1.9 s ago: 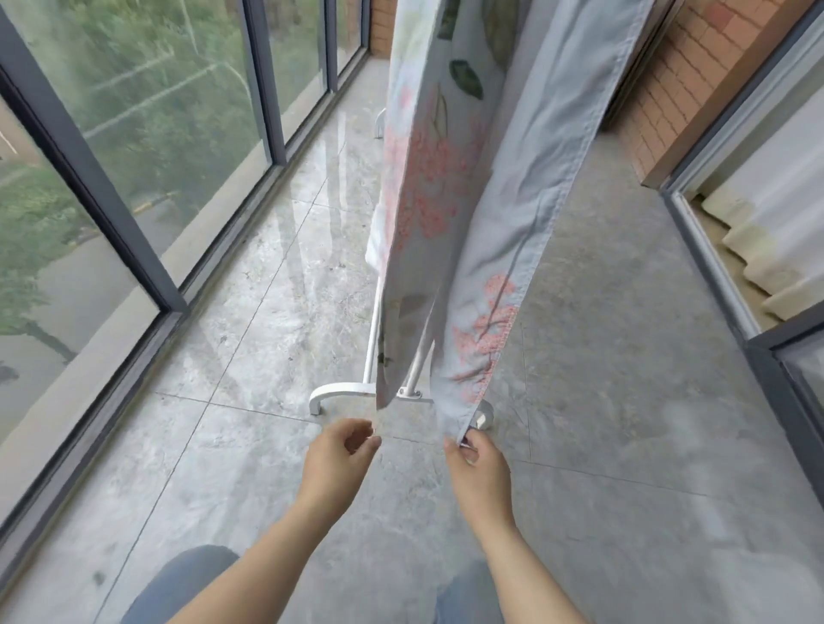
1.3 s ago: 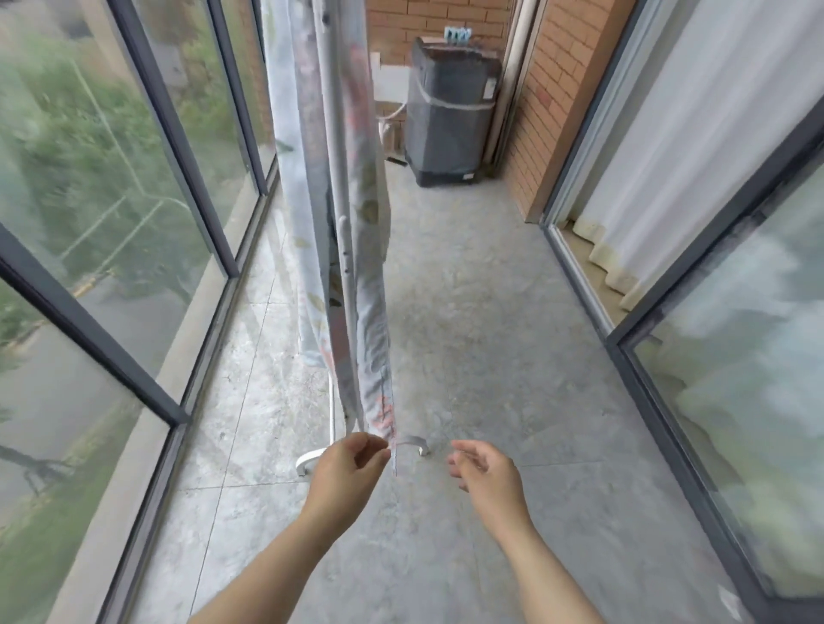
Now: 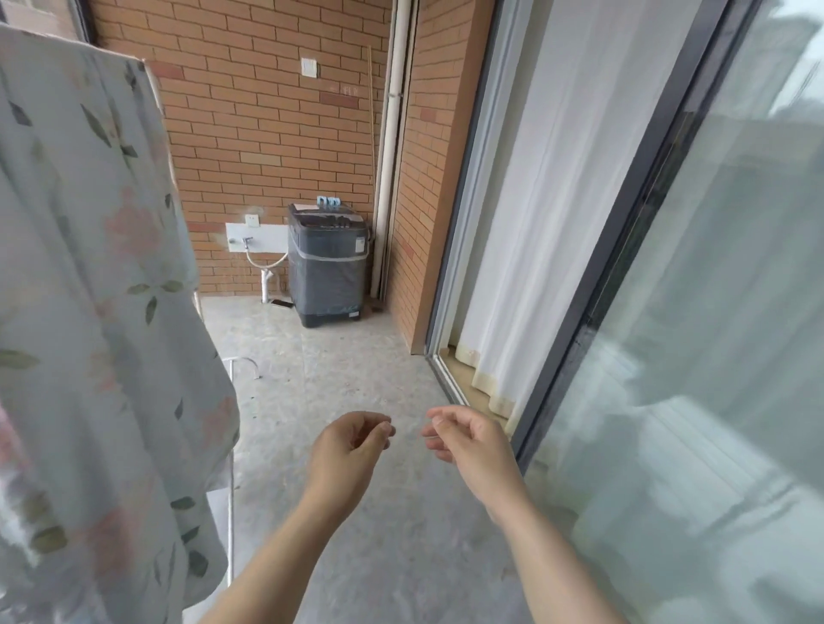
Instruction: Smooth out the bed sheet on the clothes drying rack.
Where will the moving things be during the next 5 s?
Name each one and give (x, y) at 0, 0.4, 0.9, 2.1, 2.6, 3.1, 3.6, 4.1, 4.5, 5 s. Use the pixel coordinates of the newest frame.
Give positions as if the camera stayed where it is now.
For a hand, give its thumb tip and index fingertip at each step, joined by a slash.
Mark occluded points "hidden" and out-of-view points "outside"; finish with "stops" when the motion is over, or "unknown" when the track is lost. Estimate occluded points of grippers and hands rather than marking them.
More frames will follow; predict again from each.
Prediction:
floral bed sheet: (97, 322) (97, 322) (97, 322) (97, 322) (97, 322) (97, 322) (97, 322) (1, 279) (24, 274) (77, 243)
left hand: (384, 426)/(393, 424) (390, 338)/(398, 337) (391, 276)/(396, 275) (310, 211)/(313, 210) (258, 197)/(261, 196) (229, 188)/(229, 186) (189, 180)/(176, 177) (169, 163)/(171, 164) (166, 155)/(174, 159) (178, 134)/(182, 139)
right hand: (438, 414)/(426, 412) (438, 320)/(431, 319) (427, 267)/(421, 266) (328, 201)/(324, 200) (274, 186)/(270, 186) (232, 172)/(231, 172) (168, 133)/(150, 123) (140, 136)/(146, 141) (140, 164)/(144, 166) (136, 147)/(146, 152)

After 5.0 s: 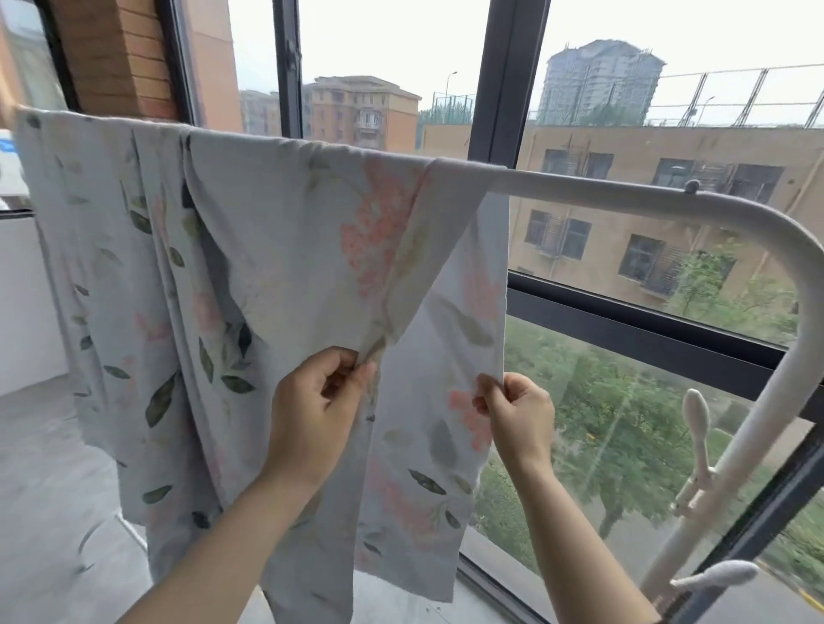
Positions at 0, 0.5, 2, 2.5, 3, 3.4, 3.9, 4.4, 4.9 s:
floral bed sheet: (270, 335) (306, 345) (301, 355) (304, 354) (310, 369) stops
left hand: (371, 363)/(370, 383) (477, 378)/(474, 396) (467, 408)/(462, 416) (465, 399)/(463, 406) (455, 489)/(449, 481) (479, 584)/(476, 579) outside outside outside
right hand: (486, 378)/(477, 397) (573, 396)/(562, 414) (540, 392)/(533, 397) (543, 403)/(531, 425) (534, 464)/(532, 460) (547, 587)/(545, 575) outside outside outside

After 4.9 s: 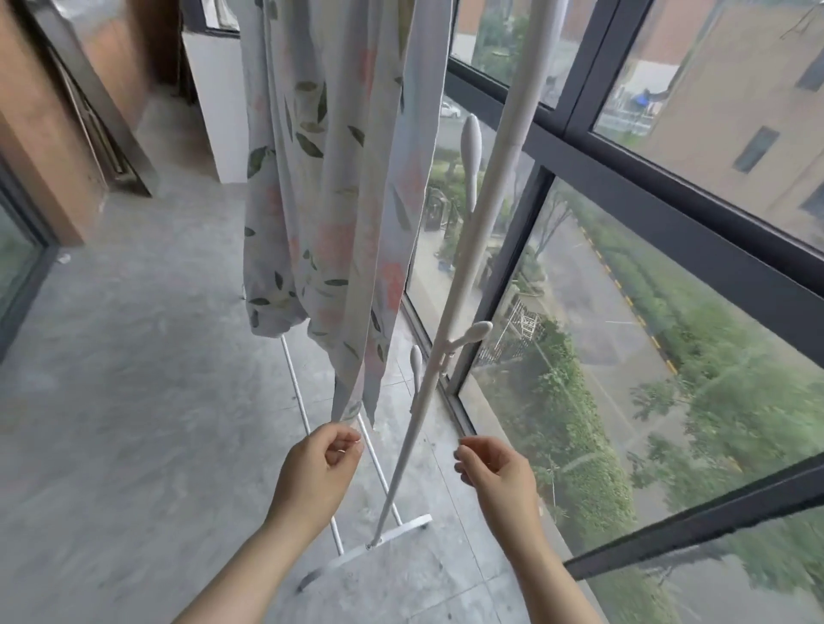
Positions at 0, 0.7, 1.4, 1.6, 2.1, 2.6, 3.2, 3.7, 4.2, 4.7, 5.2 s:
floral bed sheet: (335, 180) (335, 180) (335, 180) (335, 180) (335, 180) (316, 304) (325, 311) (328, 325) (333, 356) (348, 402) (353, 420)
left hand: (358, 444)/(361, 444) (379, 470)/(383, 468) (329, 506)/(332, 505) (330, 508)/(331, 507) (340, 454)/(332, 449) (347, 440)/(346, 429) (348, 441)/(349, 431) (337, 456)/(330, 453) (336, 479)/(332, 484) (352, 520)/(344, 534) (369, 529)/(369, 537)
right hand: (463, 454)/(456, 447) (475, 434)/(471, 432) (415, 471)/(413, 473) (410, 472)/(408, 474) (380, 440)/(379, 434) (380, 437)/(377, 422) (399, 440)/(392, 440) (399, 445)/(398, 442) (403, 470)/(414, 486) (413, 506)/(413, 514) (404, 520)/(405, 524)

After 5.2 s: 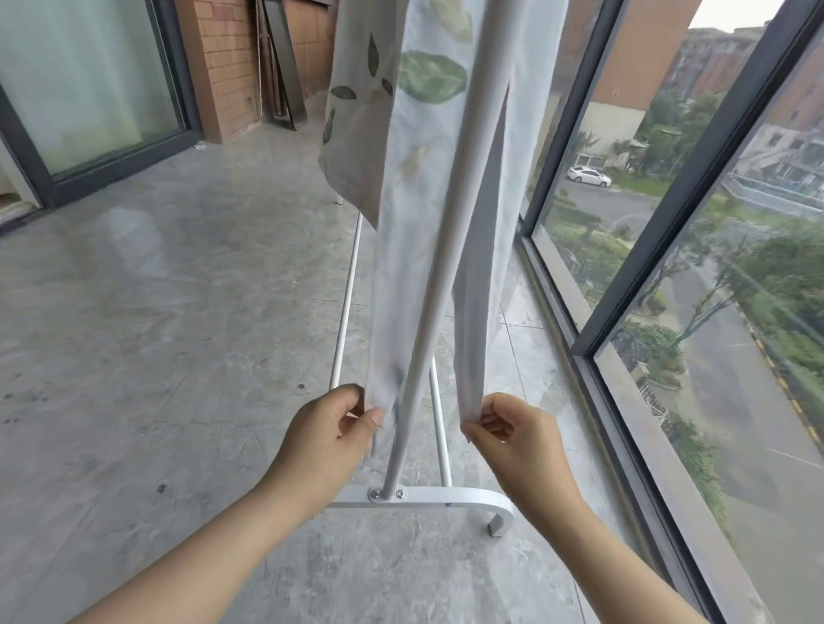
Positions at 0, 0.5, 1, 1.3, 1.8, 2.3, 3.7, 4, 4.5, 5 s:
floral bed sheet: (412, 154) (413, 190) (407, 210) (405, 215) (406, 214) (404, 199) (512, 214) stops
left hand: (378, 404)/(371, 422) (380, 432)/(377, 431) (398, 461)/(389, 469) (400, 460)/(395, 460) (401, 454)/(402, 451) (401, 455)/(406, 457) (146, 384)/(149, 376) outside unknown
right hand: (465, 428)/(467, 432) (444, 454)/(445, 469) (426, 465)/(431, 486) (422, 465)/(418, 480) (417, 451)/(419, 470) (419, 454)/(416, 468) (207, 366)/(195, 361) (43, 123)/(38, 124) unknown

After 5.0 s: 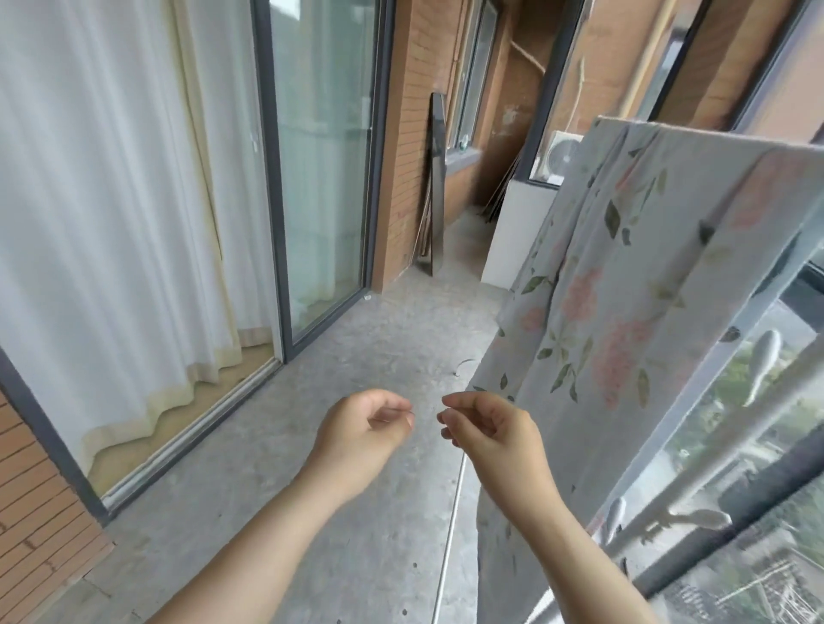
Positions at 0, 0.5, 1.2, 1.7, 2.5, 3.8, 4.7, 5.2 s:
floral bed sheet: (624, 309) (624, 309) (624, 309) (624, 309) (619, 217) (632, 255) (591, 249) (600, 262)
left hand: (412, 416)/(416, 408) (655, 346)/(654, 333) (757, 235)/(767, 225) (743, 182)/(757, 174) outside/(801, 201) (756, 156)/(769, 155) (823, 157)/outside outside
right hand: (449, 413)/(443, 402) (821, 318)/(809, 300) outside outside outside outside outside outside

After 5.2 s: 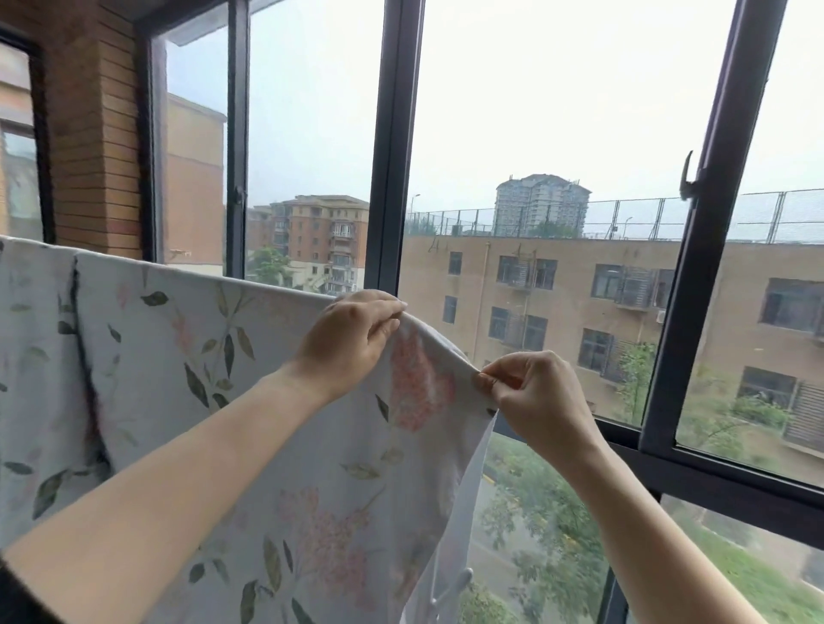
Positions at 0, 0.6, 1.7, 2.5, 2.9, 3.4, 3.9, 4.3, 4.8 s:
floral bed sheet: (270, 470) (304, 487) (276, 478) (287, 487) (299, 489) (313, 486) (355, 523) (332, 513) (416, 577)
left hand: (392, 318)/(401, 303) (446, 351)/(456, 357) (444, 493)/(451, 510) (442, 537)/(449, 560) (470, 546)/(466, 571) (461, 585)/(455, 605) outside outside outside
right hand: (479, 377)/(473, 388) (506, 429)/(497, 430) (488, 596)/(482, 598) outside outside outside outside outside/(472, 613) (571, 558)/(576, 568)

